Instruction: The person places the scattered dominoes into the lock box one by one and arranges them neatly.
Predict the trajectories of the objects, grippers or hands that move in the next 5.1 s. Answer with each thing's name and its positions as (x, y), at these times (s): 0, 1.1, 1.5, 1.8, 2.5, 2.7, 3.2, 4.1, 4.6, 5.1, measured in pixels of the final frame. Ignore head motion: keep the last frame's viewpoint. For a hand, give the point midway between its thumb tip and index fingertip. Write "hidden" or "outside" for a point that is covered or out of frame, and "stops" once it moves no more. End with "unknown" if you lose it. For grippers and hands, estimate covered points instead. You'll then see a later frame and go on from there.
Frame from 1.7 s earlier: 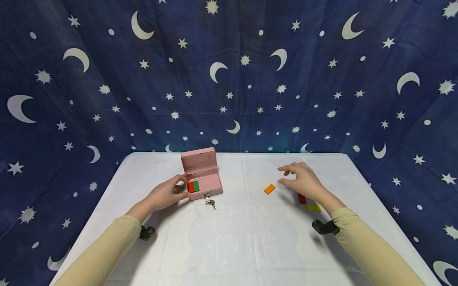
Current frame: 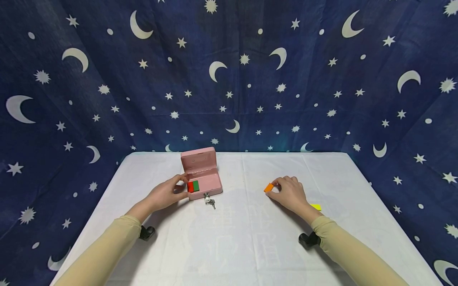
orange domino: (268, 188) (268, 188) (268, 188) (268, 188) (268, 188) (267, 188) (261, 183) (244, 177) (235, 176) (227, 177)
right hand: (272, 191) (271, 189) (271, 190) (271, 190) (271, 190) (270, 190) (265, 186) (247, 178) (238, 177) (230, 177)

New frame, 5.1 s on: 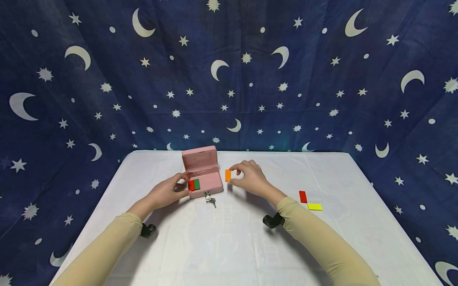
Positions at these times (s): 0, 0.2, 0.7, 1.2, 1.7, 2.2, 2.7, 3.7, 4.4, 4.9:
orange domino: (228, 176) (226, 176) (221, 176) (216, 176) (214, 176) (211, 178) (209, 179) (206, 180) (203, 181) (202, 183)
right hand: (231, 176) (229, 176) (223, 176) (218, 176) (216, 177) (212, 179) (210, 180) (209, 181) (205, 182) (204, 183)

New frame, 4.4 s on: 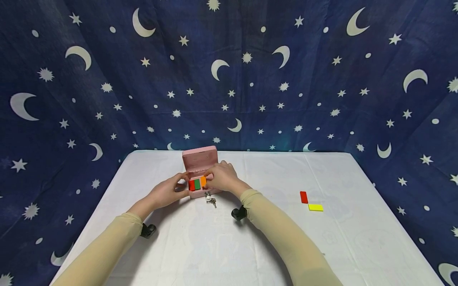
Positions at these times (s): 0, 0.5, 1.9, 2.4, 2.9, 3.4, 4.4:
right hand: (205, 182) (205, 183) (204, 184) (204, 182) (212, 177) (220, 178) (272, 175)

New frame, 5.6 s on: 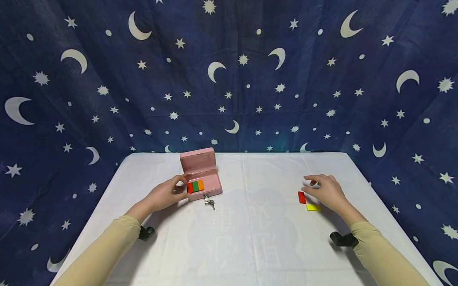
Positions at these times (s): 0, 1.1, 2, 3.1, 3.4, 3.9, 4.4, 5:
right hand: (306, 184) (302, 196) stops

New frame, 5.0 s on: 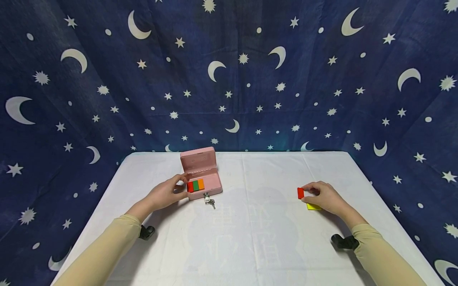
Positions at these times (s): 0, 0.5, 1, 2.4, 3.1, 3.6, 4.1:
red domino: (301, 193) (301, 192) (296, 186) (268, 178) (252, 176) (243, 176) (235, 178)
right hand: (304, 195) (305, 194) (300, 189) (271, 180) (255, 178) (245, 178) (238, 179)

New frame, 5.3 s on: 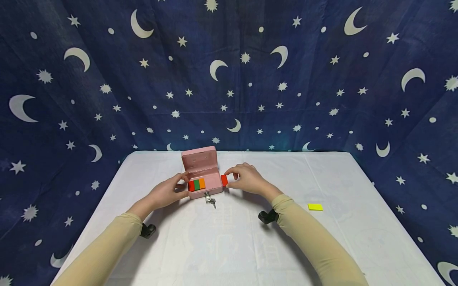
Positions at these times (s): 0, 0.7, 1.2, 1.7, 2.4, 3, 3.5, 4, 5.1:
red domino: (224, 180) (216, 180) (212, 178) (209, 180) stops
right hand: (226, 182) (218, 181) (213, 179) (210, 180) (209, 182) (209, 183) (209, 183) (209, 183) (210, 178)

